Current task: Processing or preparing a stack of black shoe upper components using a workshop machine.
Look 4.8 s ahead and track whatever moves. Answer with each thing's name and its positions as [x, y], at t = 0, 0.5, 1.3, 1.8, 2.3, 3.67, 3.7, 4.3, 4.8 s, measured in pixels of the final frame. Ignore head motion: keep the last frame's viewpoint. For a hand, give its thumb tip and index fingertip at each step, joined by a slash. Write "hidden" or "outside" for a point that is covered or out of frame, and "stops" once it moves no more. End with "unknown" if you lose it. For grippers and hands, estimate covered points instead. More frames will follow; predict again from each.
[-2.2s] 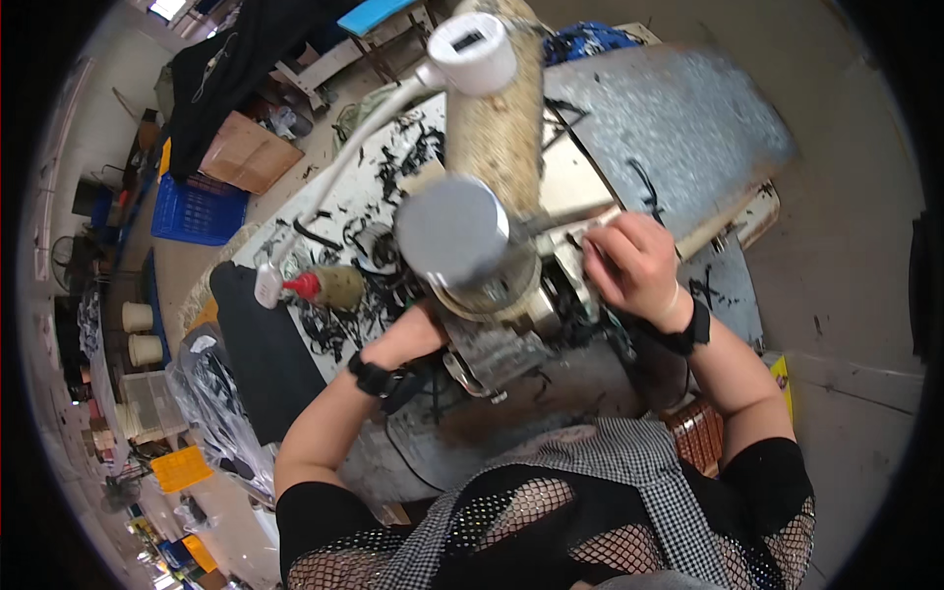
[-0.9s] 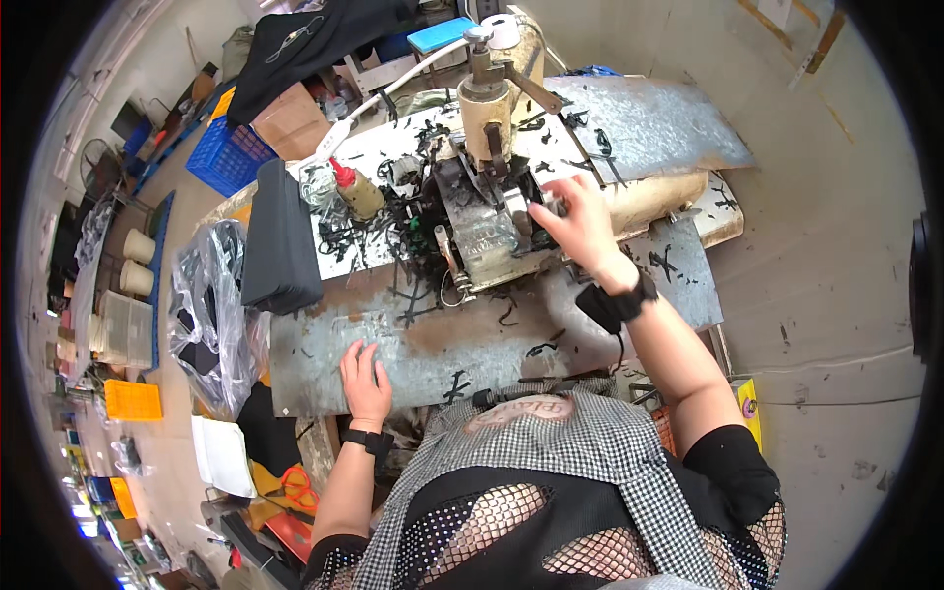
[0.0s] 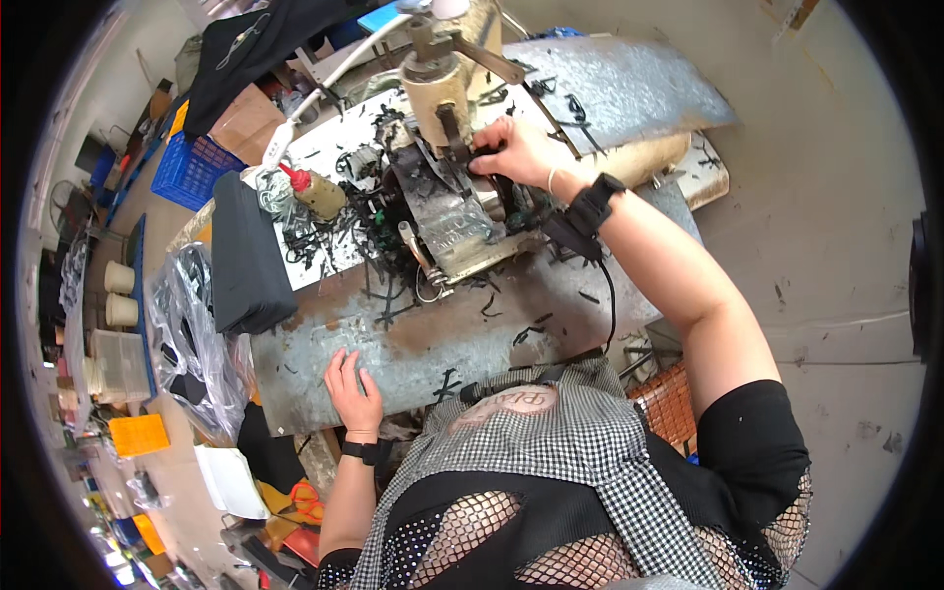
bunch of black trimming scraps and plastic film: [332, 240] [332, 240] [332, 240] [332, 240] [332, 240] [332, 240] [332, 240] [316, 240] [365, 296]
left hand: [364, 373]/[356, 354] [358, 372]/[350, 353] [358, 374]/[349, 355] [356, 375]/[347, 355] [363, 366]/[355, 347] [326, 397]/[322, 380] [324, 398]/[321, 380] [327, 409]/[324, 394] [327, 407]/[325, 393]
right hand: [472, 172]/[468, 153] [458, 170]/[457, 155] [537, 168]/[543, 160] [575, 243]/[600, 210] [468, 367]/[467, 299] [355, 261]/[371, 212] [350, 248]/[362, 201] [317, 265]/[301, 231] [361, 317]/[343, 288]

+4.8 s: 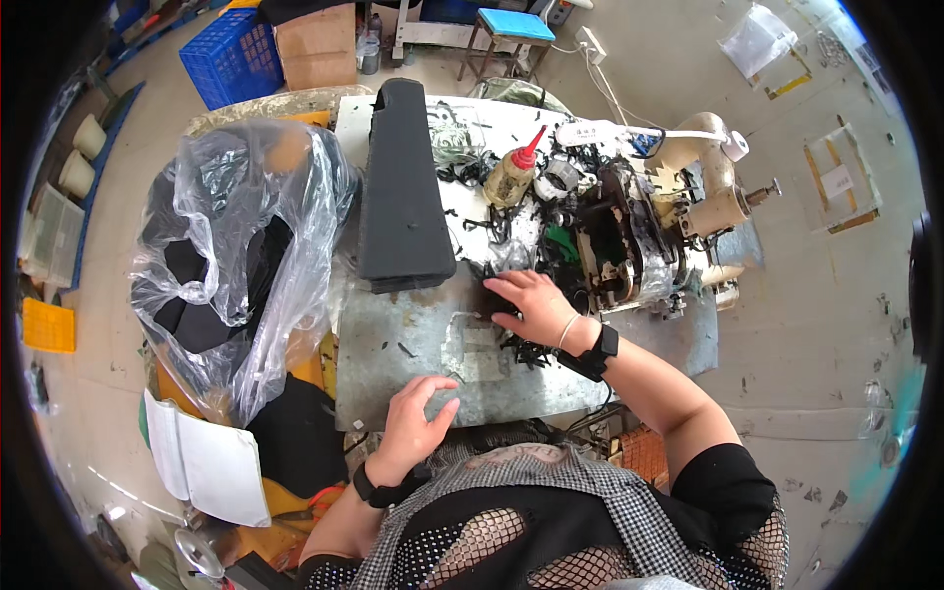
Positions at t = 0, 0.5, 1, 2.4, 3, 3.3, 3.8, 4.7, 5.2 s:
bunch of black trimming scraps and plastic film: [513, 295] [513, 316] [524, 321] [526, 326] [621, 26] hidden hidden hidden hidden
white rubber band: hidden hidden [578, 315] [566, 327] [602, 340] [602, 347] [569, 298] [535, 329] [535, 329]
left hand: [454, 404]/[451, 387] [502, 397]/[476, 330] [538, 368]/[521, 286] [524, 338]/[530, 316] outside/[636, 7] [621, 12]/[580, 0] [174, 164]/[164, 202] [227, 251]/[220, 224] [246, 306]/[240, 248]
right hand: [498, 313]/[489, 277] [507, 341]/[505, 296] [524, 335]/[523, 302] [595, 326]/[597, 329] [602, 341]/[606, 343] [602, 354]/[606, 353] [570, 311]/[574, 307] [550, 344]/[554, 329] [531, 369]/[532, 359]

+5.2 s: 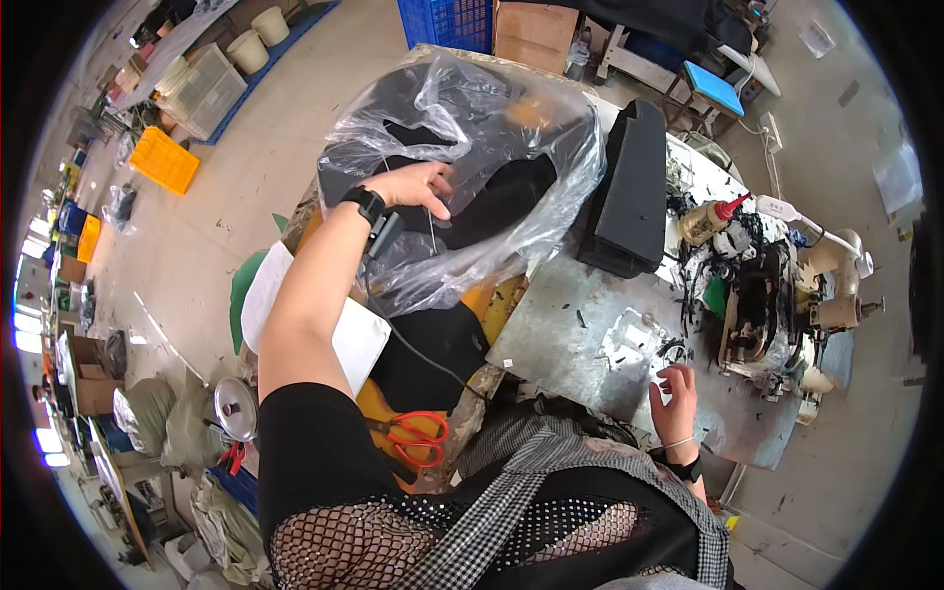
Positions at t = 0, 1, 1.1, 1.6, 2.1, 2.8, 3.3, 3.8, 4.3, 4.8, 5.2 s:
stack of black shoe upper pieces: [479, 211] [474, 237] [465, 235] [421, 254] [299, 192] [655, 506] [744, 424] [741, 404] [683, 388] [733, 364] [784, 444]
large clear plastic bag: [462, 177] [450, 180] [717, 321] stops
white rubber band: [674, 353] [674, 353] [674, 353] [674, 353] [674, 353] [674, 353] [674, 353] [674, 353] [675, 330] [727, 280] [727, 280]
white rubber band: [432, 232] [426, 254] [427, 258] hidden hidden [685, 527] [750, 434] [766, 326] [679, 336] [728, 278] [728, 278]
left hand: [442, 219]/[451, 171] [463, 235]/[457, 197] [450, 269]/[463, 216] [434, 273]/[435, 208] [321, 212]/[261, 132] [557, 426]/[543, 326] [680, 447]/[690, 389] [647, 452]/[672, 387] [580, 410]/[604, 358] [650, 291]/[685, 281] [771, 376]/[793, 374]
right hand: [655, 387]/[661, 378] [638, 393]/[642, 383] [639, 394]/[644, 383] [638, 383]/[642, 372] [652, 346]/[655, 337] [646, 406]/[666, 383] [747, 401]/[748, 403] [757, 325]/[759, 319] [663, 348]/[665, 344] [717, 409]/[645, 407] [743, 420]/[696, 402]

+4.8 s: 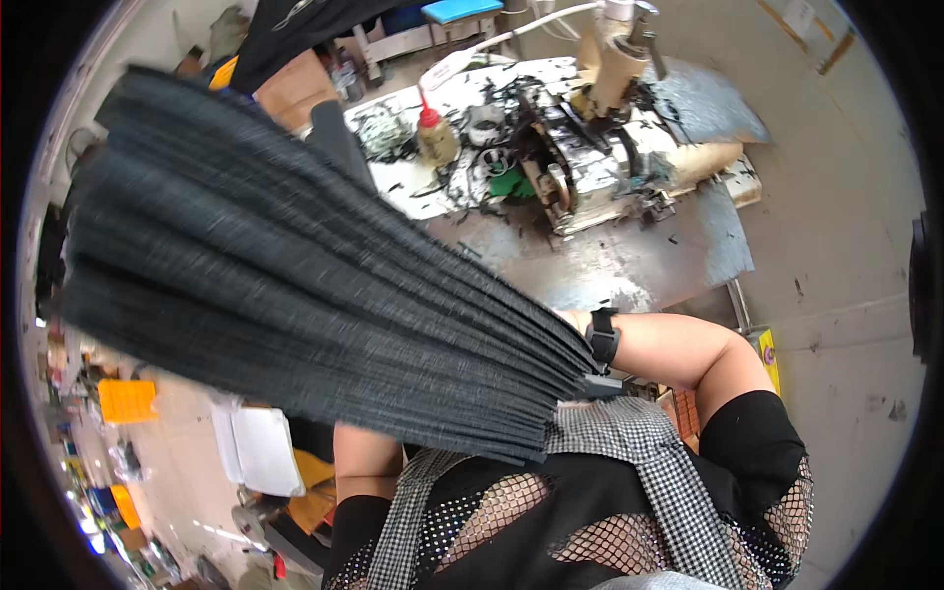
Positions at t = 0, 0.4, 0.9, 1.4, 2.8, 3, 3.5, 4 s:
stack of black shoe upper pieces: [325, 288] [384, 330] [496, 279] [535, 305] [534, 295] [530, 293] [536, 304] [548, 289]
black shoe upper piece: hidden hidden [338, 339] hidden [366, 263] [347, 210] [568, 232] [549, 246]
left hand: [308, 273]/[348, 232] [386, 256]/[434, 220] [331, 299]/[364, 274] [456, 344]/[451, 287] [311, 287]/[337, 261] [301, 239]/[320, 211] [507, 218]/[528, 205] [499, 266]/[508, 242]
right hand: [490, 301]/[442, 345] [568, 279]/[504, 300] [608, 281]/[593, 233] [609, 291]/[599, 251] [619, 314]/[612, 256] [622, 316]/[615, 262] [622, 320]/[614, 265] [612, 313]/[630, 233]

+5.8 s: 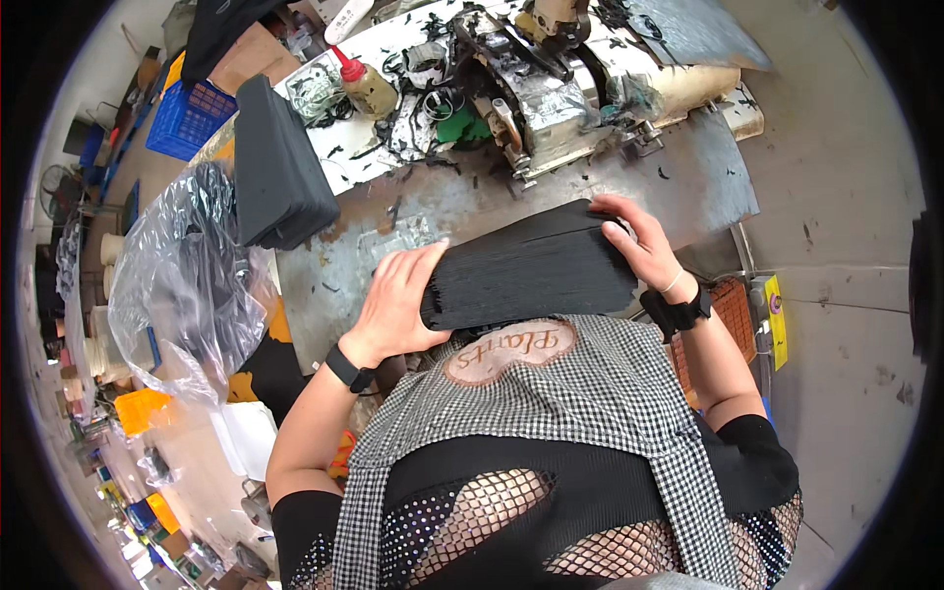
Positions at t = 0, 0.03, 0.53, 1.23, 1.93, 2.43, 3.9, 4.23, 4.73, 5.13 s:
stack of black shoe upper pieces: [528, 271] [527, 269] [516, 252] [476, 276] [423, 227] [565, 127] stops
black shoe upper piece: hidden hidden hidden hidden [465, 241] [465, 241] [500, 203] [489, 183] [609, 101] [674, 41]
left hand: [443, 326]/[445, 248] [443, 326]/[442, 247] [454, 315]/[418, 222] [394, 327]/[394, 261] [338, 133]/[346, 127] [410, 98]/[423, 86] [495, 179]/[486, 186] [490, 146]/[465, 161] [517, 146]/[494, 151] [520, 219]/[512, 179]
right hand: [606, 230]/[597, 204] [610, 230]/[599, 199] [624, 233]/[608, 178] [564, 290]/[562, 196] [576, 226]/[587, 207] [614, 252]/[618, 237] [675, 92]/[673, 84] [651, 137]/[648, 102] [699, 71]/[689, 54] [711, 55]/[715, 55]

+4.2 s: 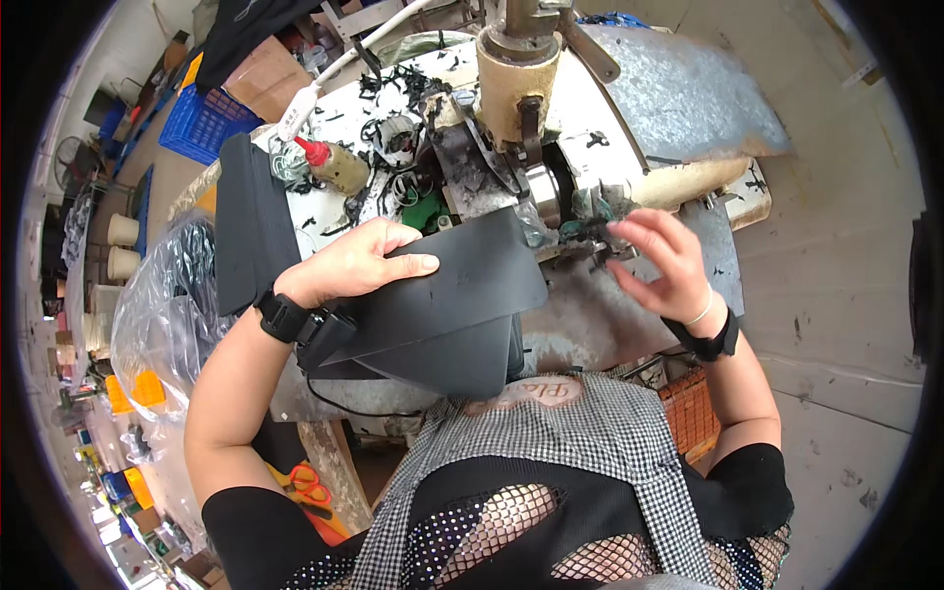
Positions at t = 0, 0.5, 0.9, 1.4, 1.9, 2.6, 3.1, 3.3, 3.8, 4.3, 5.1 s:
black shoe upper piece: [440, 292] [582, 210] [683, 119] [658, 85] [658, 85] [658, 85] [658, 85] [658, 85] [655, 81] [667, 52] [667, 52]
black shoe upper piece: hidden [447, 318] [458, 329] [472, 289] [469, 259] [664, 111] [664, 111] [664, 111] [659, 83] [667, 54] [667, 54]
black shoe upper piece: hidden hidden hidden hidden [447, 335] [452, 284] [639, 176] [674, 148] [653, 89] [666, 57] [666, 57]
black shoe upper piece: hidden hidden hidden hidden hidden [445, 348] [448, 315] [467, 361] [463, 365] [477, 326] [452, 291]
left hand: [434, 270]/[410, 280] [470, 259]/[446, 262] [462, 336]/[461, 294] [449, 282]/[433, 276] [476, 236]/[441, 245] [463, 247]/[440, 259] [454, 273]/[446, 265] [470, 323]/[462, 316] [450, 345]/[451, 321] [465, 293]/[460, 291] [445, 254]/[433, 264]
right hand: [618, 261]/[618, 227] [697, 178]/[686, 161] [722, 141]/[727, 139] [730, 132]/[740, 122] [627, 261]/[618, 221] [735, 148]/[762, 121] [740, 174]/[739, 152] [751, 161]/[766, 121] [670, 126]/[676, 97] [619, 54]/[627, 5] [573, 15]/outside

